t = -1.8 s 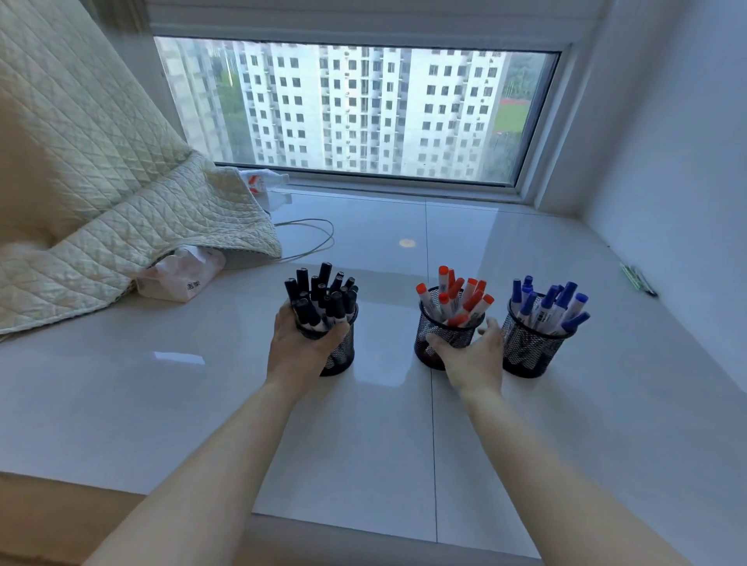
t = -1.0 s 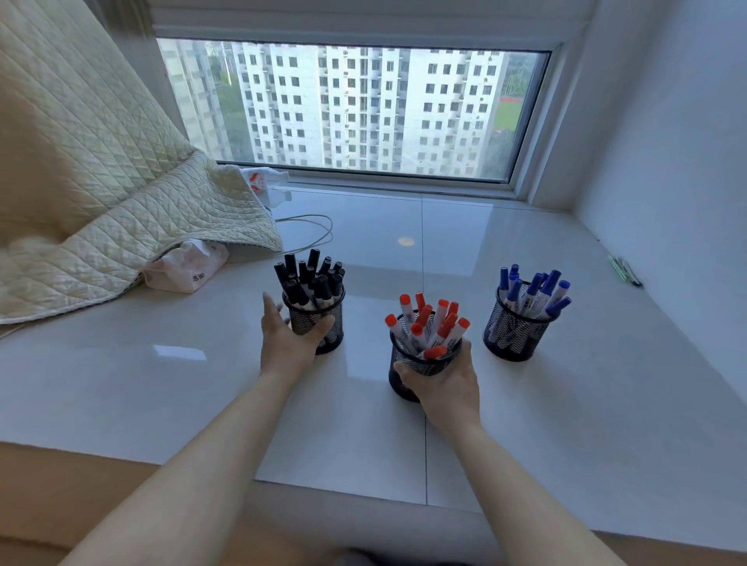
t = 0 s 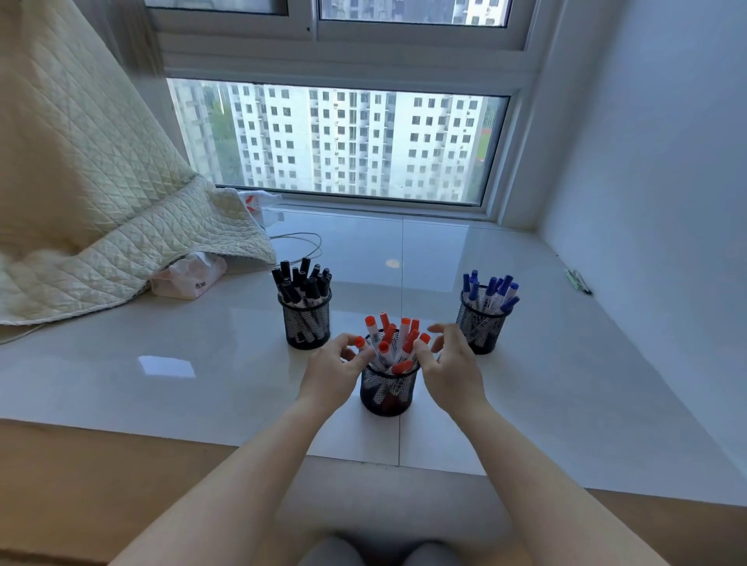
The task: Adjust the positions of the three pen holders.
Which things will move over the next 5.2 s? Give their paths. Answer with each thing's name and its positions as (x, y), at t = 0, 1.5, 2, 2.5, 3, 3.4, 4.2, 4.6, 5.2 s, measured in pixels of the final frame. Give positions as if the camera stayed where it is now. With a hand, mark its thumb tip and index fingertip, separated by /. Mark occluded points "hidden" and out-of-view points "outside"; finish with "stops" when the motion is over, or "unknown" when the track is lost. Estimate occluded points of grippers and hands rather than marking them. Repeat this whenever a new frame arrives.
red-capped white marker: (366, 349) (305, 297) (308, 312) (323, 319) (349, 327) (374, 339) hidden hidden hidden
red-capped white marker: (416, 348) (458, 300) (416, 324) (399, 350) hidden hidden hidden hidden hidden
red-capped white marker: hidden hidden hidden hidden hidden (406, 355) (451, 323) (457, 306) (482, 295)
red-capped white marker: hidden hidden hidden hidden hidden hidden hidden (384, 344) (341, 307)
left hand: (371, 345)/(365, 346) (334, 304)/(333, 300) (327, 316)/(330, 317) (339, 318)/(338, 322) (362, 329)/(354, 326) (378, 324)/(372, 342) (403, 331)/(393, 325) (390, 323)/(374, 329) (313, 277)/(315, 307)
right hand: (417, 339)/(426, 331) (428, 313)/(422, 308) (410, 317)/(422, 291) (383, 325)/(385, 330) (376, 348)/(391, 345) (399, 345)/(404, 338) (476, 294)/(467, 305) (494, 315)/(481, 313) (450, 308)/(451, 296)

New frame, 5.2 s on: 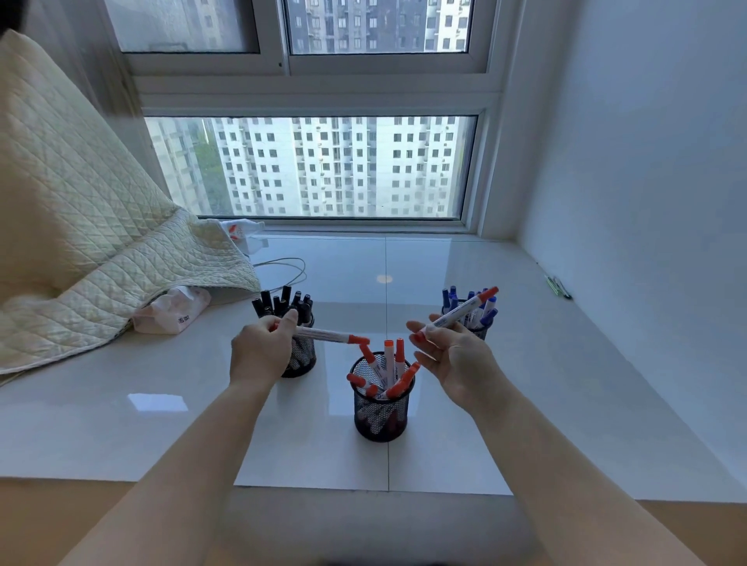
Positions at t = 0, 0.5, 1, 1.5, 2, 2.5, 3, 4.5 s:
red-capped white marker: (456, 314) (406, 330) (389, 367) hidden hidden hidden hidden hidden
red-capped white marker: (321, 335) (293, 316) (309, 329) (334, 343) (352, 358) (352, 365) hidden hidden
red-capped white marker: hidden hidden hidden (388, 358) (388, 358) (386, 348) (409, 311) (394, 372)
left hand: (291, 307)/(294, 337) (312, 329)/(324, 322) (327, 328)/(338, 336) (344, 337)/(342, 343) (349, 339)/(341, 344) (345, 343)/(338, 328) (358, 360)/(367, 351) (402, 400)/(369, 361)
right hand: (426, 328)/(427, 316) (391, 339)/(392, 333) (383, 350)/(378, 336) (409, 322)/(401, 321) (388, 344)/(387, 345) (380, 326)/(387, 325) (437, 288)/(436, 291) (395, 339)/(388, 330)

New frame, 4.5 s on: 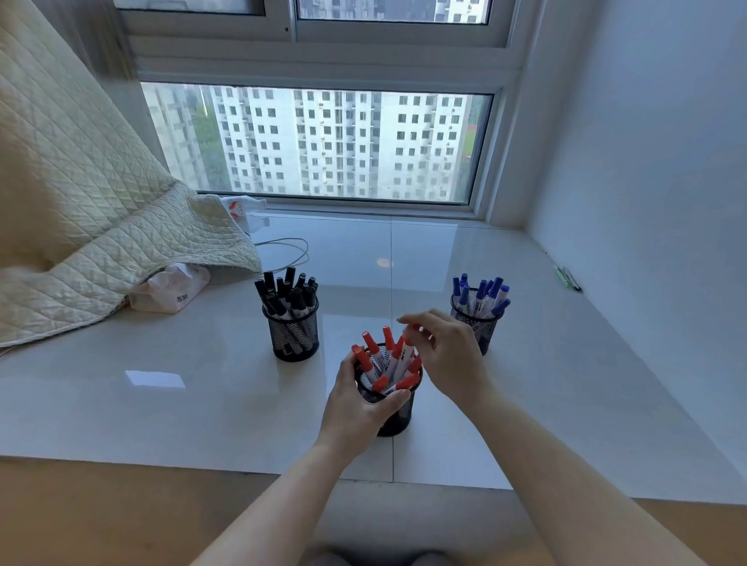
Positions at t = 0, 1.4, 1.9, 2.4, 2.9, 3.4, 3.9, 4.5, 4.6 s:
mesh pen holder with red markers: (388, 397) (368, 325) stops
mesh pen holder with blue markers: (474, 324) (468, 334) (463, 380) (441, 409) (442, 415) stops
blue-capped white marker: hidden hidden hidden hidden hidden (430, 377) (375, 309) (384, 308) (378, 312)
blue-capped white marker: hidden hidden hidden (472, 378) (472, 378) (473, 370) (516, 315) (538, 333) (524, 338)
left hand: (412, 391)/(378, 349) (382, 315)/(348, 295) (386, 365)/(373, 353) (434, 374)/(413, 357) (432, 365)/(417, 348) (441, 355)/(428, 351) (341, 292)/(344, 302) (397, 334)/(405, 325) (399, 334)/(403, 330)
right hand: (406, 327)/(398, 318) (448, 335)/(480, 319) (436, 386)/(473, 360) (409, 413)/(456, 384) (482, 364)/(486, 368) (464, 357)/(472, 382) (558, 301)/(551, 312) (496, 346)/(502, 336) (487, 360)/(491, 348)

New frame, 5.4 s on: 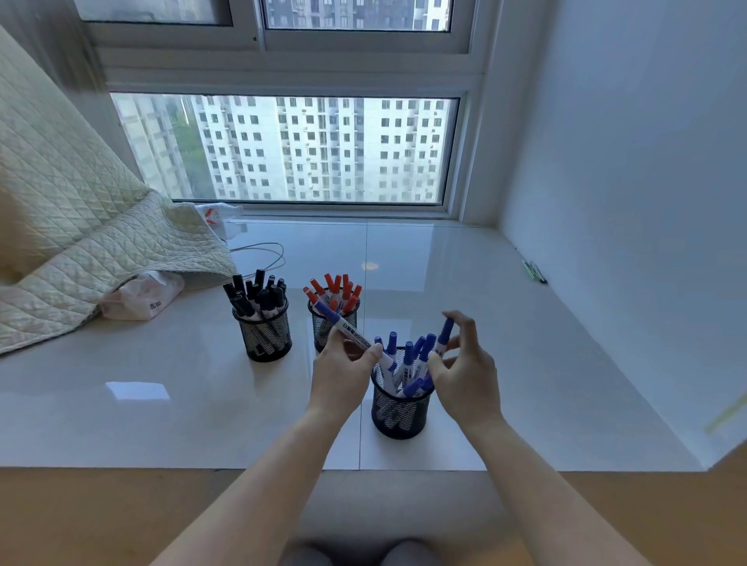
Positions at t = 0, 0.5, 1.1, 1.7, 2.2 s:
mesh pen holder with blue markers: (402, 403) (402, 403) (406, 399) (400, 389) (406, 343)
blue-capped white marker: (355, 336) (368, 351) (391, 381) hidden hidden
left hand: (378, 340)/(366, 337) (372, 343)/(372, 347) (385, 359)/(389, 354) (353, 399)/(341, 368) (366, 402)/(359, 373)
right hand: (435, 350)/(444, 312) (426, 358)/(419, 363) (388, 412)/(426, 359) (379, 408)/(409, 378) (389, 357)/(415, 335)

